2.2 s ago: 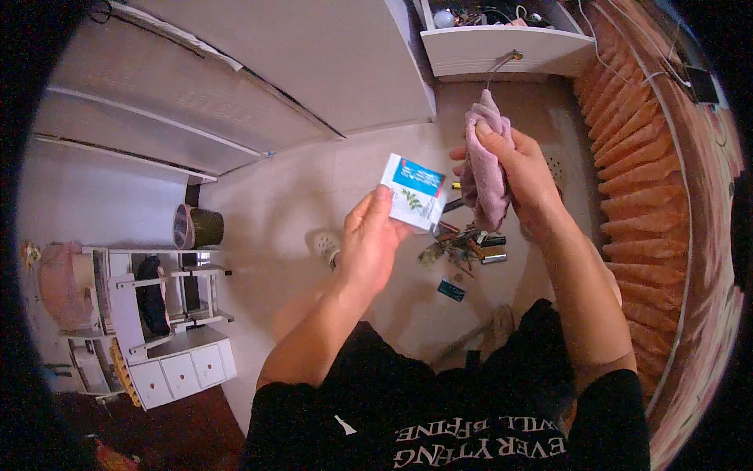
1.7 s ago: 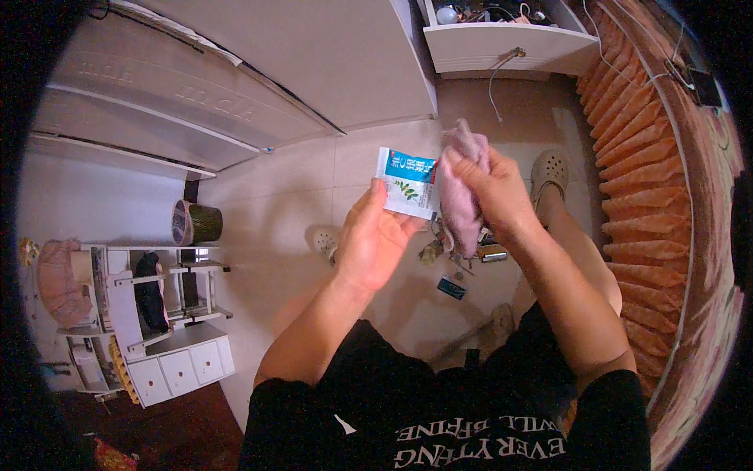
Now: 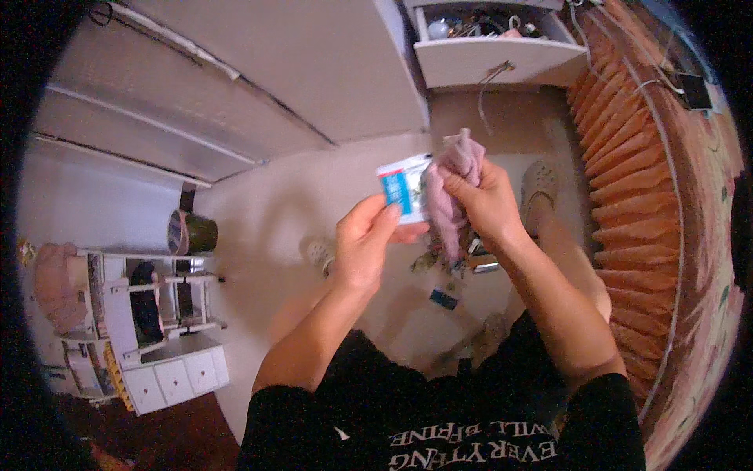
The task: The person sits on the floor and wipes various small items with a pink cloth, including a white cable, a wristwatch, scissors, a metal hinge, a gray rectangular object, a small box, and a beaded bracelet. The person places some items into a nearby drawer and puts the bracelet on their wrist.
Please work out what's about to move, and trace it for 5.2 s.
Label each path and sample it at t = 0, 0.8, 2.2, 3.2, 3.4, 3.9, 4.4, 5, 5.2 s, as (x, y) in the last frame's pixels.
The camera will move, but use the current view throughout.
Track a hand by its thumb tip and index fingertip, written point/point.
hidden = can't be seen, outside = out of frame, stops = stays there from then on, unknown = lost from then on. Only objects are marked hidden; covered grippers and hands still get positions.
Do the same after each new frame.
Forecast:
pink cloth: (449, 194) (496, 211) (464, 229) (477, 240) (478, 167) (447, 243) (475, 216) (547, 169) (570, 163)
white and blue sachet: (406, 190) (467, 96) (405, 155) outside outside hidden hidden hidden hidden
left hand: (392, 210)/(402, 200) (422, 131)/(435, 120) (380, 167)/(385, 165) (468, 92)/(475, 97) (413, 158)/(437, 157) (410, 240)/(410, 230) (465, 224)/(460, 197) (408, 259)/(410, 259) (411, 228)/(411, 228)
right hand: (446, 172)/(446, 167) (488, 143)/(466, 153) (448, 182)/(443, 191) (458, 193)/(459, 192) (491, 142)/(476, 128) (479, 209)/(469, 187) (482, 171)/(476, 175) (576, 142)/(552, 133) (602, 150)/(582, 129)

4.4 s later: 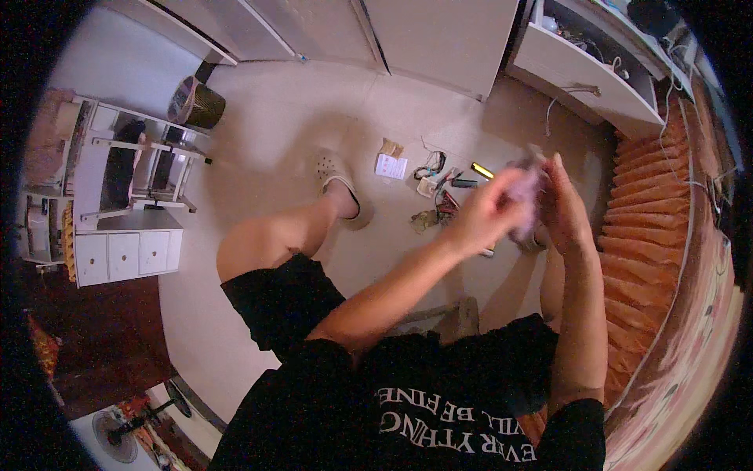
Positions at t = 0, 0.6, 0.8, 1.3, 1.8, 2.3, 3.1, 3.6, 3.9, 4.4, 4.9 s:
pink cloth: (526, 198) (600, 194) (625, 201) (600, 192) (555, 165) (495, 202) (522, 179) (529, 177) (525, 178) (528, 176) (517, 167)
dark beaded bracelet with turquoise beads: (432, 165) (432, 165) (436, 160) (433, 158) (442, 111) (498, 179) (486, 145) (498, 140) (495, 140) (496, 139) (490, 157)
left hand: (519, 200)/(522, 174) (411, 209)/(413, 210) (428, 181)/(428, 181) (424, 159)/(420, 158) (436, 84)/(441, 94) (472, 101)/(505, 133) (420, 81)/(456, 103) (419, 66)/(472, 95) (415, 65)/(470, 95) (441, 99)/(471, 103) (477, 120)/(501, 178)
right hand: (551, 162)/(538, 162) (636, 187)/(618, 168) (658, 208)/(648, 181) (641, 190)/(629, 162) (594, 144)/(561, 135) (515, 149)/(477, 168) (522, 165)/(513, 156) (535, 160)/(526, 158) (532, 160)/(523, 157) (534, 157)/(526, 156) (522, 155)/(517, 144)

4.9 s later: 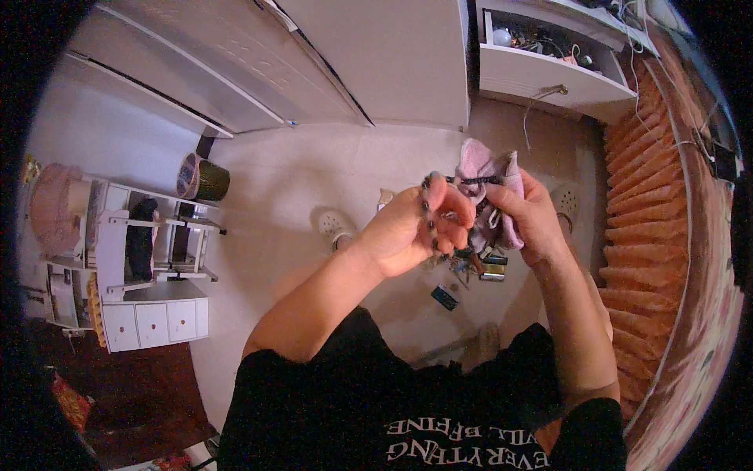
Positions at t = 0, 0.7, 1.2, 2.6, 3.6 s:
pink cloth: (488, 198) (436, 267) (453, 251) (431, 281) (421, 279)
dark beaded bracelet with turquoise beads: (447, 203) (389, 243) (413, 213) (387, 219) (402, 227)
left hand: (430, 172)/(465, 217) (490, 159)/(493, 110) (439, 121)/(466, 124) (475, 162)/(483, 160) (468, 173)/(470, 161)
right hand: (489, 187)/(485, 176) (431, 242)/(423, 234) (456, 208)/(440, 212) (424, 266)/(412, 206) (412, 240)/(401, 239)

